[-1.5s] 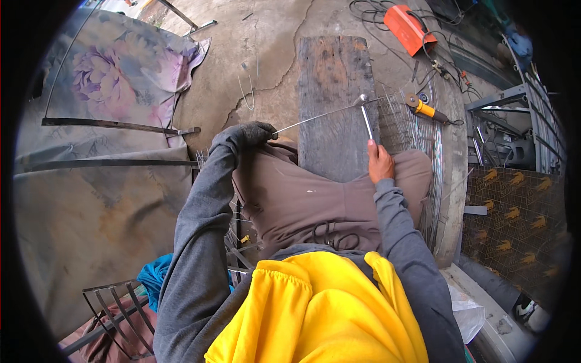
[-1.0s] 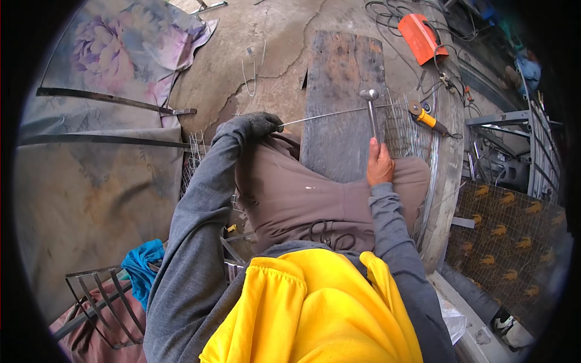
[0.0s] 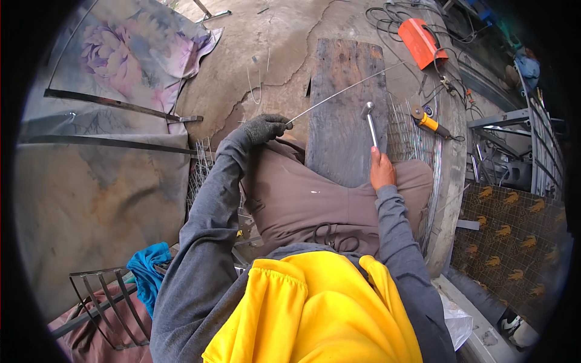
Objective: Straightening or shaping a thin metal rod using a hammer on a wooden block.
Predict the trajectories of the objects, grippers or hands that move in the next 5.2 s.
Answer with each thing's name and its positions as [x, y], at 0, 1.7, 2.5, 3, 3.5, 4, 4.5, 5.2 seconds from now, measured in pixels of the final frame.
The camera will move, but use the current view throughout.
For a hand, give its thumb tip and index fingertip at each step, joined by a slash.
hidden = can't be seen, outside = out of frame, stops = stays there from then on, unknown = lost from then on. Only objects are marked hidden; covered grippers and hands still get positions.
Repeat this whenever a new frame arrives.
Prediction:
metal hammer: [372, 130] [371, 127] [362, 123] [361, 121] [379, 130] [374, 129] stops
thin metal rod: [334, 95] [333, 117] [337, 116] [334, 118] [337, 105] [343, 82] [347, 74] [348, 84]
left hand: [283, 131]/[290, 129] [282, 139]/[288, 143] [285, 143]/[292, 146] [286, 139]/[293, 141] unknown

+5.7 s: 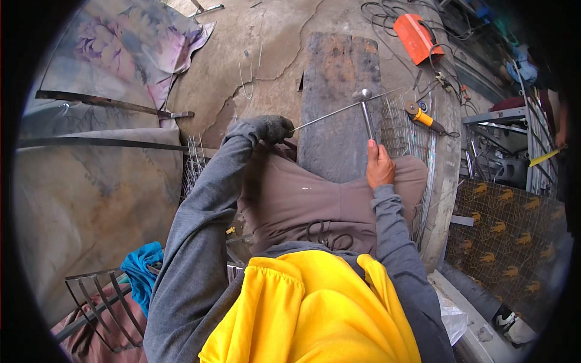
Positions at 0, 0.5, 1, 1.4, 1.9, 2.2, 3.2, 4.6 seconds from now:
metal hammer: [367, 118] [359, 115] [365, 117] [353, 121] [366, 118] [359, 117] [366, 119] [366, 119]
thin metal rod: [336, 112] [334, 113] [336, 112] [334, 112] [336, 111] [336, 111] [355, 84] [329, 109]
left hand: [293, 133]/[294, 135] [296, 134]/[297, 136] [288, 134]/[290, 137] [288, 135]/[289, 138] [291, 137]/[291, 138] [292, 133]/[293, 136] [339, 101]/[357, 102] [297, 138]/[301, 138]

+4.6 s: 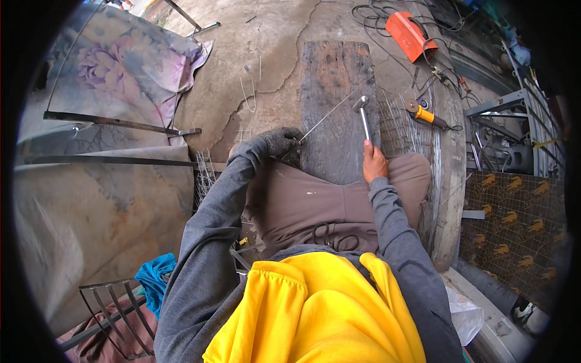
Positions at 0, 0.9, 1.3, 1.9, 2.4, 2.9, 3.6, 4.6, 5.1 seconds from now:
metal hammer: [365, 122] [358, 117] [348, 123] [349, 130] stops
thin metal rod: [327, 115] [333, 115] [318, 88] [430, 168] [426, 190] [422, 205] hidden hidden hidden
thin metal rod: hidden hidden [377, 72] [377, 72] [377, 72] [377, 72] [377, 72] [364, 66] [402, 17]
left hand: [299, 146]/[303, 145] [293, 151]/[298, 151] [313, 137]/[316, 136] [373, 185]/[369, 185] [366, 177]/[363, 182] [366, 174]/[363, 181] [337, 85]/[331, 79] [331, 87]/[322, 74] [332, 81]/[324, 70]
right hand: [366, 143]/[368, 153] [361, 139]/[368, 151] [352, 140]/[356, 137] [430, 184]/[426, 181] [389, 214]/[389, 215] [421, 212]/[422, 212] [421, 160]/[421, 162] [354, 80]/[359, 84] [399, 20]/[396, 25]

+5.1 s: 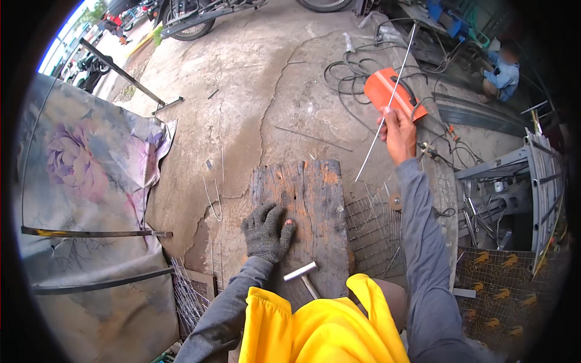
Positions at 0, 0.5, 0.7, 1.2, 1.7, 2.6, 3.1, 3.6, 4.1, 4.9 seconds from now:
metal hammer: [308, 283] [308, 283] [308, 283] [321, 277] [309, 256] [309, 265] [312, 263] [327, 273] stops
thin metal rod: [389, 107] [296, 322] [293, 327] [289, 354] [299, 352] outside outside [284, 352] [286, 329] [264, 267]
left hand: [292, 225]/[281, 210] [299, 328]/[305, 318] [296, 347]/[304, 343] [289, 350]/[303, 346] [293, 353]/[308, 344] [293, 361]/[305, 359] outside/[309, 362] [294, 356]/[301, 347] [281, 341]/[284, 336] [227, 286]/[225, 282]
right hand: [385, 113]/[379, 117] [301, 311]/[301, 310] [298, 312]/[299, 311] [332, 310]/[343, 298] [333, 308]/[344, 299] [334, 314]/[339, 299] [338, 311]/[344, 298] [341, 307]/[348, 294] [341, 307]/[349, 295] [336, 304]/[346, 292]

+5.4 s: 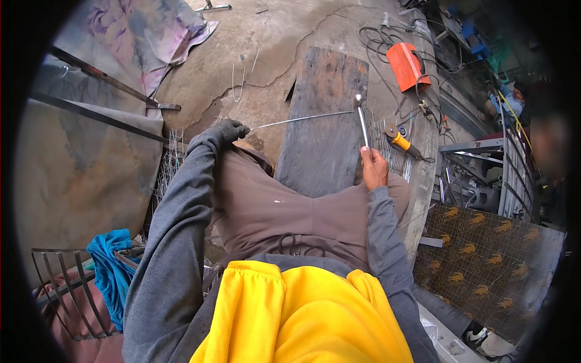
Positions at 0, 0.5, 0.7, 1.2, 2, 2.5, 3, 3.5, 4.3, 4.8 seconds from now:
metal hammer: [363, 125] [362, 117] [350, 118] [355, 118] [360, 119] [355, 113] [343, 120] stops
right hand: [364, 148]/[364, 156] [363, 141]/[356, 149] [356, 138]/[351, 145] [360, 136]/[358, 148] [364, 137]/[362, 149] [357, 136]/[354, 146] [350, 139]/[350, 151] [345, 141]/[348, 155] stops

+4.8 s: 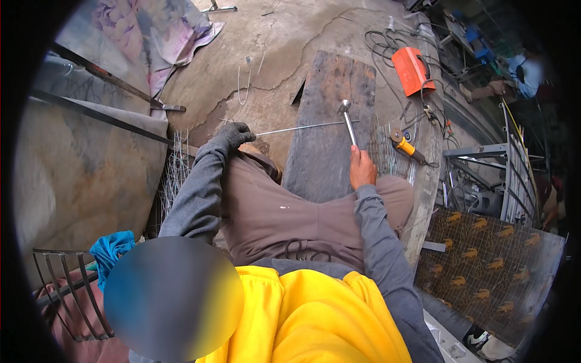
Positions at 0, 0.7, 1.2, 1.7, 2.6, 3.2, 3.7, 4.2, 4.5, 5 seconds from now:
metal hammer: [350, 127] [372, 121] [360, 127] [370, 126] [367, 124] [367, 129] [363, 126] [355, 125] [352, 125] [357, 150]
thin metal rod: [296, 128] [297, 126] [295, 126] [297, 126] [296, 128] [296, 125] [299, 125] [298, 126] [297, 125] [299, 107]
left hand: [254, 138]/[248, 137] [253, 134]/[248, 138] [254, 134]/[250, 138] [253, 135]/[248, 138] [252, 139]/[245, 137] [254, 134]/[248, 138] [256, 135]/[248, 142] [256, 135]/[250, 141] [256, 133]/[250, 139] [262, 129]/[267, 122]
right hand: [353, 147]/[355, 161] [372, 142]/[368, 154] [362, 146]/[361, 159] [370, 145]/[366, 157] [368, 145]/[366, 158] [369, 148]/[365, 161] [365, 144]/[363, 156] [359, 144]/[359, 157] [355, 142]/[356, 155] [362, 168]/[360, 181]

